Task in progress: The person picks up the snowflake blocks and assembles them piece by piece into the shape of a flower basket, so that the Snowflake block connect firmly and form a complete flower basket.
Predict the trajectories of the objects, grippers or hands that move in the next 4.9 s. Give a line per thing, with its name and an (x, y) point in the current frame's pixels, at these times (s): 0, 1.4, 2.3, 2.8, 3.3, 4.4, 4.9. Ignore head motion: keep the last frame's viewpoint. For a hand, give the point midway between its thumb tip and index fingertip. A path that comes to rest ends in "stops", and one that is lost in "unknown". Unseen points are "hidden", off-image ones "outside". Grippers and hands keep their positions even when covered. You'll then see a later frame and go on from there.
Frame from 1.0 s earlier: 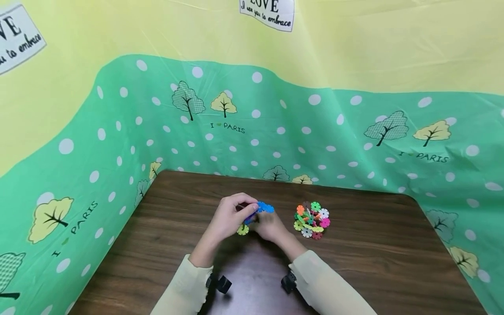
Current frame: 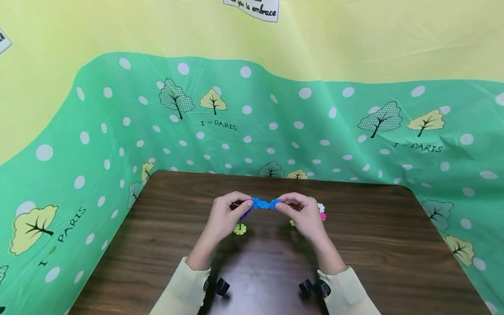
multicolored snowflake block chain: (247, 212) (248, 213) (247, 212) (249, 212) (250, 202) (228, 180) (231, 184)
blue snowflake block: (275, 204) hidden (273, 204) (271, 206) (280, 198) (257, 169) (256, 168)

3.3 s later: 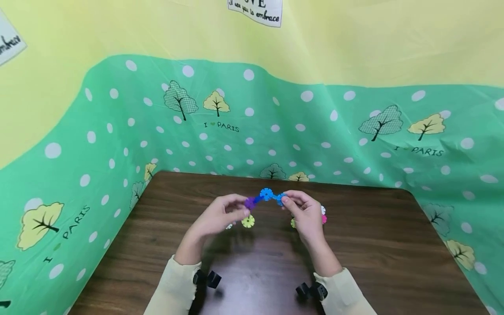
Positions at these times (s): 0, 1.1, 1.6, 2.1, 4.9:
multicolored snowflake block chain: (251, 203) (231, 181) (233, 184) (234, 184) (245, 180)
blue snowflake block: (281, 199) (258, 170) (258, 169) (259, 167) (277, 185)
white snowflake block: (229, 226) (229, 226) (229, 226) hidden (241, 207)

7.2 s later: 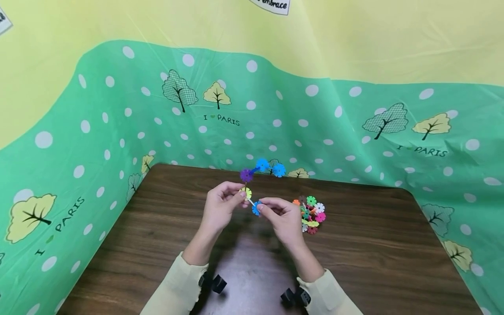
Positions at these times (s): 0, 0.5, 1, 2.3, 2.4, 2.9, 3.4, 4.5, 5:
multicolored snowflake block chain: (248, 175) (249, 177) (258, 181) (316, 188) (316, 193) stops
blue snowflake block: (279, 170) (279, 169) (291, 190) (331, 210) (331, 210) (327, 211) (326, 214) (326, 206) (325, 209)
white snowflake block: (251, 202) (256, 202) (252, 207) (295, 200) (294, 204) stops
blue snowflake block: (257, 208) (260, 207) (255, 212) (293, 205) (292, 209) (293, 211) (291, 205) stops
left hand: (257, 191) (260, 195) (263, 194) (303, 205) stops

